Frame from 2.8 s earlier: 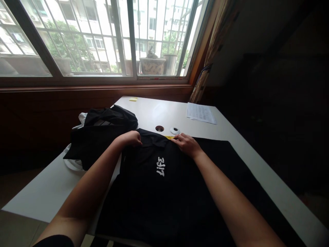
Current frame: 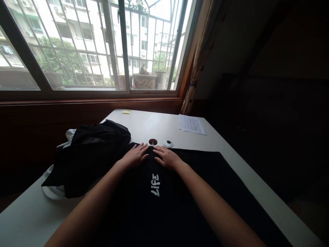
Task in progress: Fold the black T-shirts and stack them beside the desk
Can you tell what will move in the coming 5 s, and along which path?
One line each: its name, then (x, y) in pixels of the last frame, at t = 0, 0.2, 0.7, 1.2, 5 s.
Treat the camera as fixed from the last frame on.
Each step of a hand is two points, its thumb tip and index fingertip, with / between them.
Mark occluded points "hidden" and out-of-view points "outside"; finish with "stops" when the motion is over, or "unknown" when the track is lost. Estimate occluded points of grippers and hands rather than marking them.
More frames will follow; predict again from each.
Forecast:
right hand: (157, 157)/(153, 150) (158, 163)/(155, 152) (183, 169)/(178, 157) (231, 185)/(225, 171) unknown

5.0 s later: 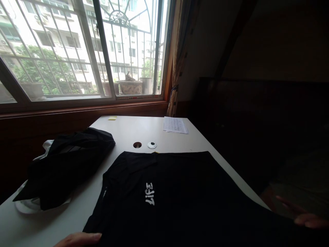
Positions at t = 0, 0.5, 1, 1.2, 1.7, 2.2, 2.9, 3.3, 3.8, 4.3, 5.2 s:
black T-shirt with yellow and white print: hidden hidden (165, 175) (164, 175) (162, 174) (160, 173) (161, 174) (163, 175) (162, 176) (163, 179) (160, 181)

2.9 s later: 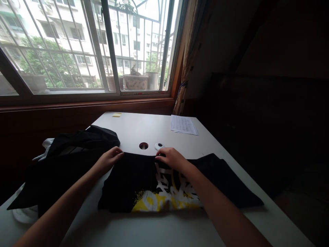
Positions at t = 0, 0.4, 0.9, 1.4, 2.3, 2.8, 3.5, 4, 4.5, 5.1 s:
left hand: (125, 154)/(123, 156) (128, 156)/(129, 153) (139, 164)/(142, 157) (135, 168)/(138, 160) (131, 171)/(134, 162) (130, 171)/(133, 162) (126, 168)/(127, 159) (125, 167)/(126, 159) stops
right hand: (157, 158)/(157, 157) (154, 159)/(157, 155) (188, 161)/(191, 165) (212, 157)/(213, 155) (208, 156)/(207, 149) (221, 149)/(222, 147) (214, 151)/(217, 148) (217, 153)/(220, 144) (221, 160)/(223, 151) (226, 167)/(226, 157)

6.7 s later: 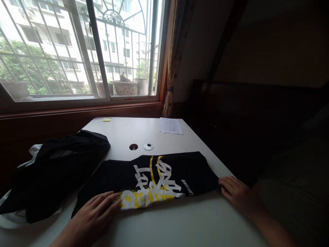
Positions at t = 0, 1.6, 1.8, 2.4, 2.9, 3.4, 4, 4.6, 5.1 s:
black T-shirt with yellow and white print: (153, 180) (166, 206) (163, 196) (163, 182) (159, 182) stops
right hand: (224, 187)/(217, 184) (259, 164)/(258, 154) unknown

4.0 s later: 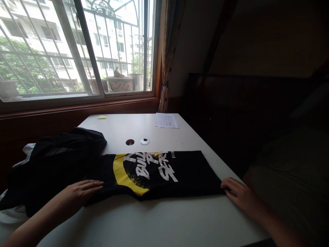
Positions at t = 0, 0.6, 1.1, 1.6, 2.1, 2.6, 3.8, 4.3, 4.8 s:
black T-shirt with yellow and white print: (154, 175) (154, 175) (155, 174) (156, 176) (156, 175) (156, 177) (158, 177) (158, 179) (157, 182)
left hand: (90, 192)/(105, 188) (113, 194)/(123, 186) (114, 183)/(119, 180) (100, 181)/(110, 180) (98, 179)/(106, 176) (96, 191)/(105, 189) (126, 181)/(131, 168) (117, 186)/(122, 169) (130, 169)/(131, 157)
right hand: (226, 192)/(221, 189) (216, 190)/(210, 184) (222, 181)/(216, 176) (224, 185)/(219, 179) (230, 180)/(225, 176) (230, 199)/(227, 195) (143, 205)/(137, 187) (155, 230)/(141, 207) (157, 173)/(156, 160)

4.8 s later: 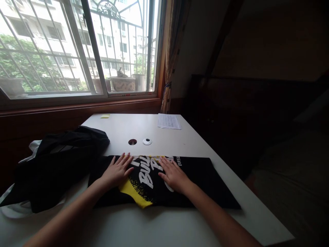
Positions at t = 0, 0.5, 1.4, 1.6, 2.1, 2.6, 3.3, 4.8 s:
left hand: (133, 169)/(133, 157) (119, 162)/(120, 152) (104, 155)/(106, 149) (107, 155)/(109, 152) (107, 155)/(107, 157) (128, 163)/(130, 154) (160, 168)/(162, 155) (163, 218)/(175, 196)
right hand: (160, 173)/(159, 160) (189, 163)/(190, 154) (204, 155)/(204, 149) (204, 154)/(204, 148) (204, 154)/(203, 149) (204, 154)/(203, 150) stops

